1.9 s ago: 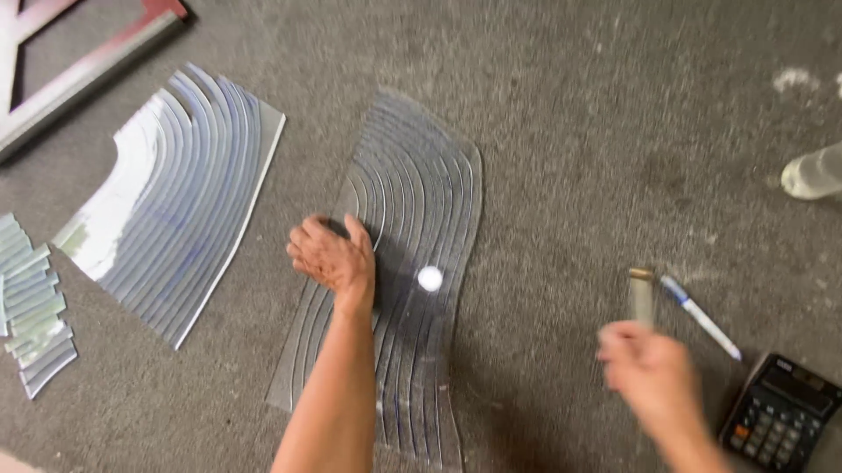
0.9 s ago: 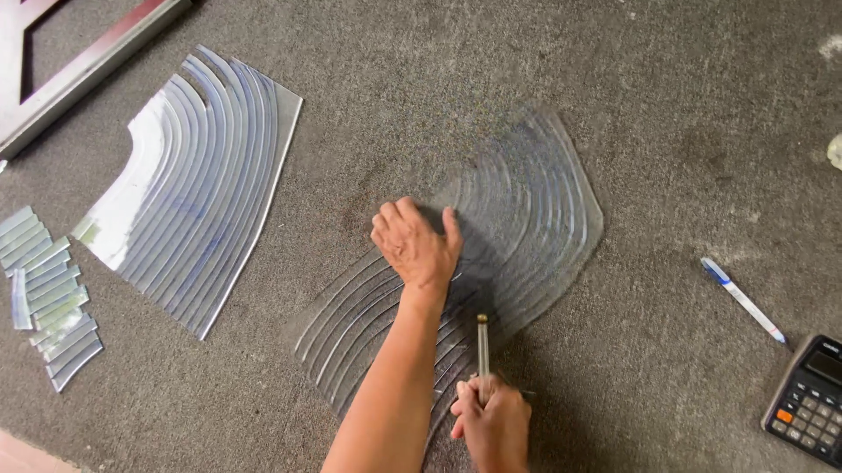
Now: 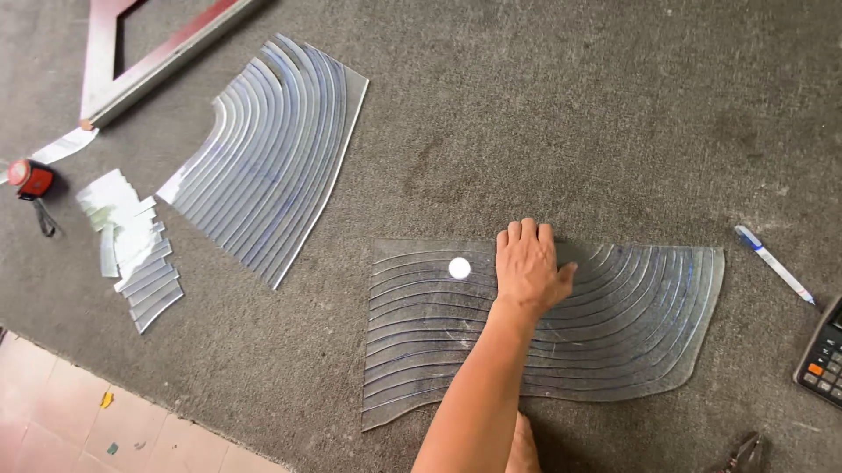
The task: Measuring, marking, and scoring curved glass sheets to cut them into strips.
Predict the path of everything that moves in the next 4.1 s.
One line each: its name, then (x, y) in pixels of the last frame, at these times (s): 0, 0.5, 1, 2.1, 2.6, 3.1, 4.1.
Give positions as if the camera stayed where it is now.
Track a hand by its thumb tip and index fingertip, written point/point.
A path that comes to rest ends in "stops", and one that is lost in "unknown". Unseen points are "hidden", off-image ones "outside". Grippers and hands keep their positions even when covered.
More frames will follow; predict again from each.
brass-tipped glass cutter: (598, 405) (644, 452) (650, 463) hidden hidden hidden outside
small curved glass strip: (108, 251) (108, 251) (108, 251) (108, 251) (174, 250) (160, 268) (196, 313)
left hand: (571, 270)/(547, 242) (499, 269)/(475, 227) (540, 309)/(519, 256) (157, 396)/(146, 392) (184, 263)/(169, 268) (167, 284)/(157, 275) (182, 309)/(192, 308)

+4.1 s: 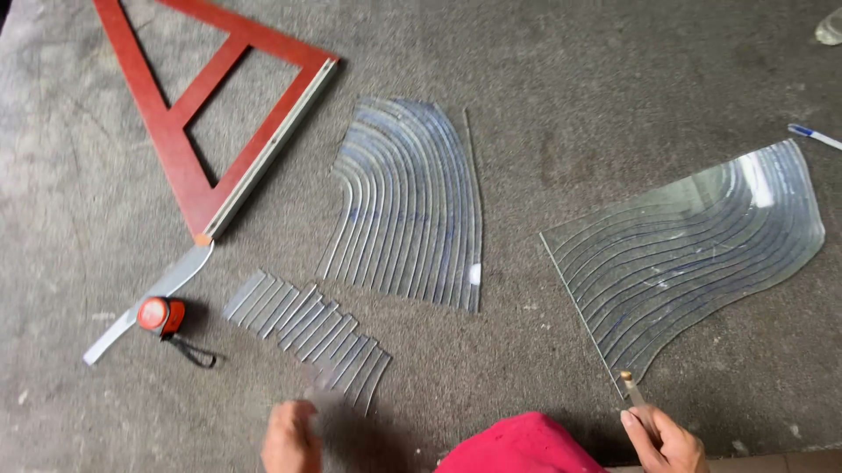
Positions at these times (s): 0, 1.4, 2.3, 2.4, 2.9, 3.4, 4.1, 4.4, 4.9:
brass-tipped glass cutter: (639, 403) (661, 409) (648, 394) (627, 387) (440, 367) (389, 349) (383, 329) (387, 330) (395, 330)
small curved glass strip: (329, 410) (395, 394) (386, 377) (389, 375) (397, 389) (377, 396) (375, 385) (377, 385) (381, 380)
left hand: (303, 418)/(314, 411) (397, 410)/(371, 406) (384, 403)/(368, 396) (387, 403)/(376, 399) (424, 404)/(423, 401) (422, 392)/(432, 392) (389, 408)/(366, 418) (389, 407)/(368, 417) (397, 417)/(367, 406)
right hand: (627, 422)/(629, 417) (648, 429)/(648, 432) (636, 417)/(639, 419) (616, 409)/(620, 415) (437, 393)/(439, 396) (404, 373)/(407, 371) (390, 359)/(388, 354) (393, 356)/(390, 352) (402, 356)/(396, 350)

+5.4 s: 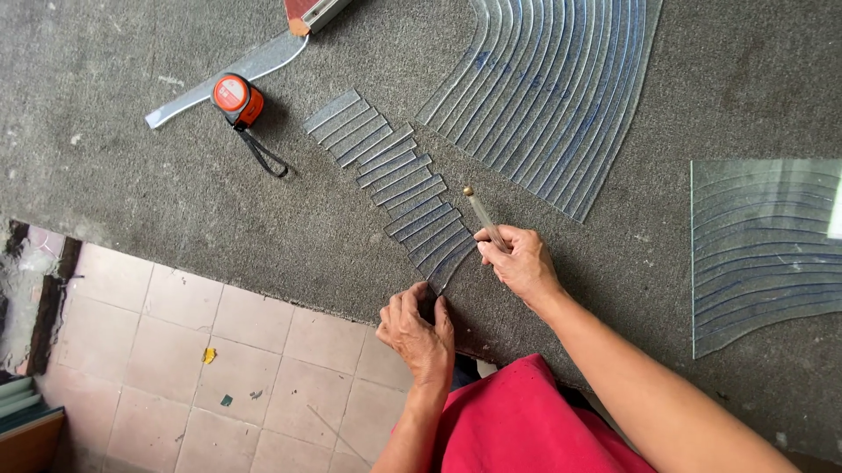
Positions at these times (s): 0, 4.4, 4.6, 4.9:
brass-tipped glass cutter: (484, 221) outside stops
orange tape measure: (237, 99) hidden (754, 401) outside
small curved glass strip: (451, 264) (477, 239) stops
right hand: (484, 249)/(478, 238) outside outside outside

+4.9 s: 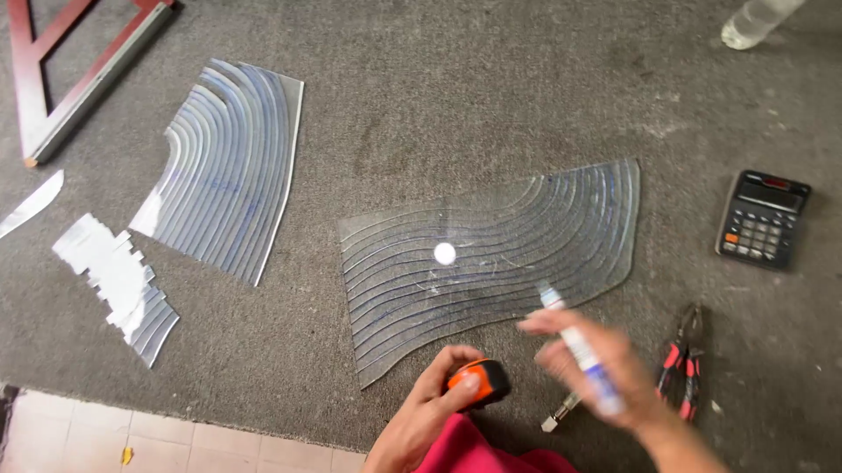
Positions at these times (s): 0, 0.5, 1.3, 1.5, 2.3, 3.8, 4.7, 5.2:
wavy S-shaped glass sheet: (493, 260) (493, 260) (493, 260) (493, 260) (493, 260) (493, 260) (459, 253) (466, 258)
blue and white marker pen: (580, 351) (509, 384) (659, 166) (653, 169) (656, 165) (658, 146) (665, 149) (673, 175)
orange tape measure: (478, 384) (477, 389) (639, 176) (634, 175) (640, 172) (642, 161) (641, 157) (655, 177)
left hand: (475, 383)/(482, 360) (457, 379)/(462, 369) (310, 251)/(301, 254) (301, 251)/(289, 259) (327, 247)/(318, 249) (393, 238)/(363, 208) (427, 220)/(413, 195) (453, 202)/(464, 190)
right hand: (547, 362)/(540, 320) (469, 415)/(477, 369) (649, 195)/(638, 168) (655, 197)/(635, 169) (652, 192)/(638, 162) (649, 175)/(632, 155) (661, 170)/(647, 151) (648, 193)/(647, 171)

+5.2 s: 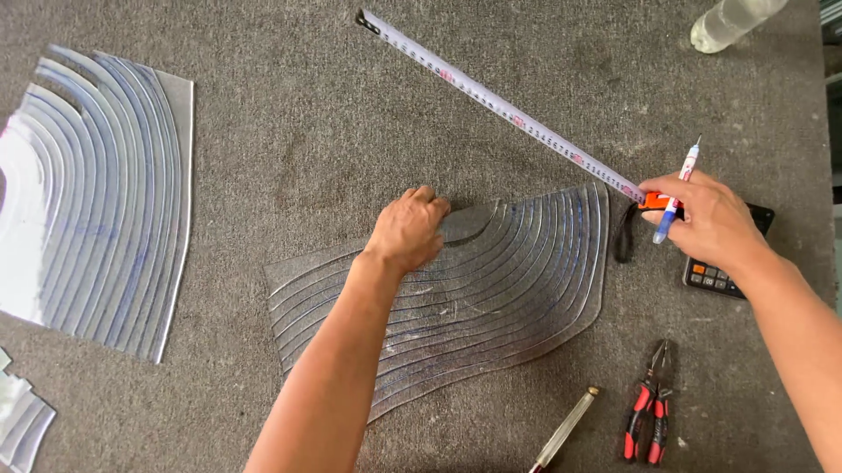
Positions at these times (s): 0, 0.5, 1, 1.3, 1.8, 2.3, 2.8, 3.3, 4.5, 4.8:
wavy S-shaped glass sheet: (447, 300) (445, 296) (459, 313) stops
blue and white marker pen: (676, 193) (683, 196) (668, 223) (578, 177) (571, 183) (575, 172) (659, 170) (550, 266) (457, 279) (465, 284)
orange tape measure: (660, 201) (666, 207) (657, 207) (570, 193) (565, 197) (560, 189) (643, 184) (643, 172) stops
left hand: (427, 226)/(440, 209) (417, 237)/(429, 212) (415, 282)/(394, 254) (370, 308)/(325, 280) (362, 293)/(315, 267) (355, 294)/(324, 266) (362, 295)/(334, 264) stops
right hand: (648, 213)/(646, 185) (653, 223)/(654, 194) (652, 223)/(640, 195) (587, 195)/(563, 179) (578, 194)/(547, 183) (585, 197)/(560, 174) (668, 201)/(637, 171) (528, 256)/(510, 225) (419, 263)/(421, 261) (426, 267)/(426, 268)

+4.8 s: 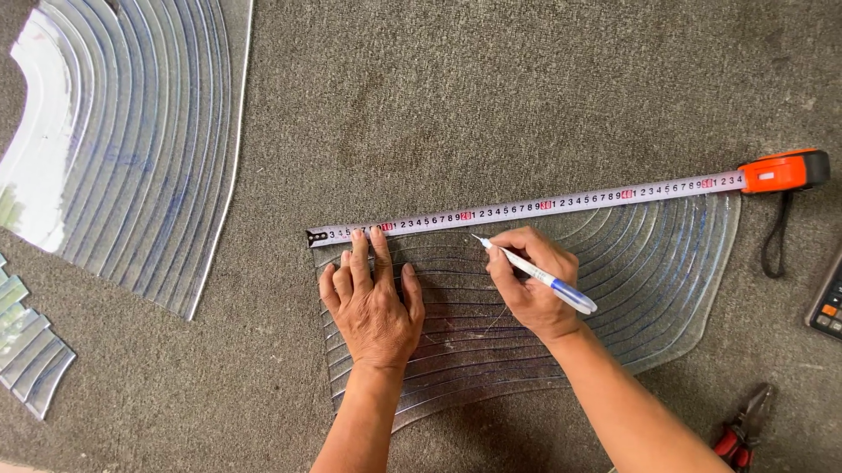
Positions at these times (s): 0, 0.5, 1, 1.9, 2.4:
blue and white marker pen: (535, 273) (530, 273) (533, 271) (536, 281) (805, 160)
right hand: (491, 247)/(490, 247) (489, 246)/(488, 248) (489, 248)/(489, 250) (490, 260)/(489, 260) (732, 155)/(811, 119)

